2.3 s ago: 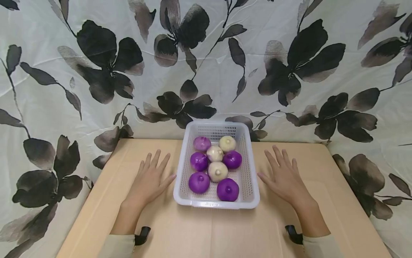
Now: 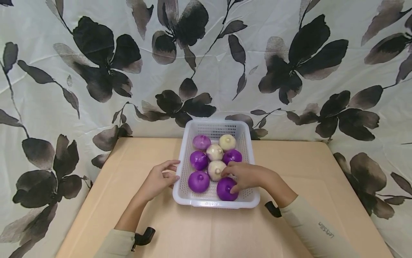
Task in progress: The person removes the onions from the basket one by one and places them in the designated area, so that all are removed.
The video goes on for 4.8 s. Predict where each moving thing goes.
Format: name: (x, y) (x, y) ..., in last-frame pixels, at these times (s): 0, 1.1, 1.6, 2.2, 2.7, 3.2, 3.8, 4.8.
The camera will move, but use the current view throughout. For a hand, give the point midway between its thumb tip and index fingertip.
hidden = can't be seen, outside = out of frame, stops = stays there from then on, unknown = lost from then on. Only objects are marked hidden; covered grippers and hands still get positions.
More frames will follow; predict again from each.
peeled purple onion: (227, 189) (224, 190) (225, 188) (229, 180) (241, 167) (255, 155) (267, 142) (262, 141)
right hand: (225, 188) (224, 195) (223, 192) (227, 183) (237, 169) (252, 156) (267, 142) (263, 140)

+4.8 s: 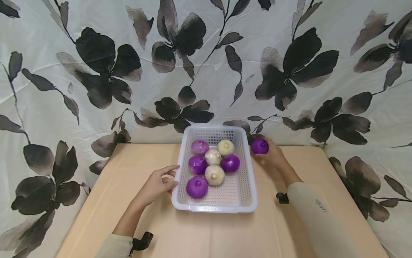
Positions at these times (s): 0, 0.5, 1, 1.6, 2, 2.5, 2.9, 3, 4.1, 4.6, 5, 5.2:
right hand: (260, 146) (258, 147) (258, 148) (258, 147) (259, 148) (259, 147) (261, 142) (260, 141) (207, 148) (190, 173) (187, 185) (187, 188)

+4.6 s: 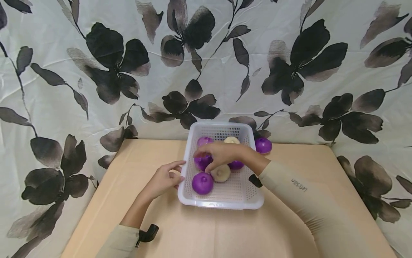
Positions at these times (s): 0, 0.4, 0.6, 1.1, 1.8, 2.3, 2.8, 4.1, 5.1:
peeled purple onion: (203, 183) (203, 183) (203, 183) (204, 185) (206, 189) (205, 186) (211, 172) (262, 147) (289, 149)
right hand: (199, 166) (196, 178) (195, 181) (196, 186) (200, 194) (199, 189) (204, 174) (257, 144) (290, 144)

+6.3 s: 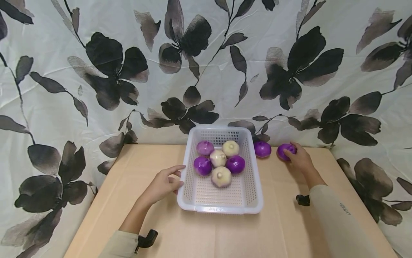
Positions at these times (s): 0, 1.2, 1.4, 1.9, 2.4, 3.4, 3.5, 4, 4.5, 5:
right hand: (289, 145) (291, 140) (288, 139) (266, 141) (236, 152) (216, 175) (215, 175) (216, 179) (217, 180) (215, 185)

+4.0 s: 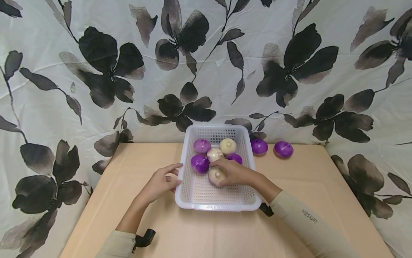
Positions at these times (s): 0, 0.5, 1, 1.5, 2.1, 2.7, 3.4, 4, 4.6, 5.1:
white onion with purple tinge: (218, 176) (218, 176) (218, 180) (216, 182) (219, 179) (233, 162) (271, 143) (297, 140) (308, 145) (307, 149)
right hand: (213, 176) (215, 177) (213, 182) (211, 183) (213, 180) (231, 164) (270, 144) (297, 138) (312, 142) (311, 146)

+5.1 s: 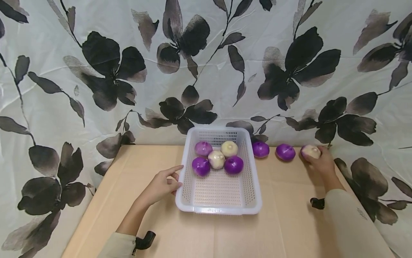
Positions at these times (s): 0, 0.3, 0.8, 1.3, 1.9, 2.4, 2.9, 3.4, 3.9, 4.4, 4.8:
right hand: (314, 150) (315, 151) (315, 151) (316, 151) (317, 151) (317, 151) (323, 145) (309, 137) (284, 137) (256, 143) (238, 149)

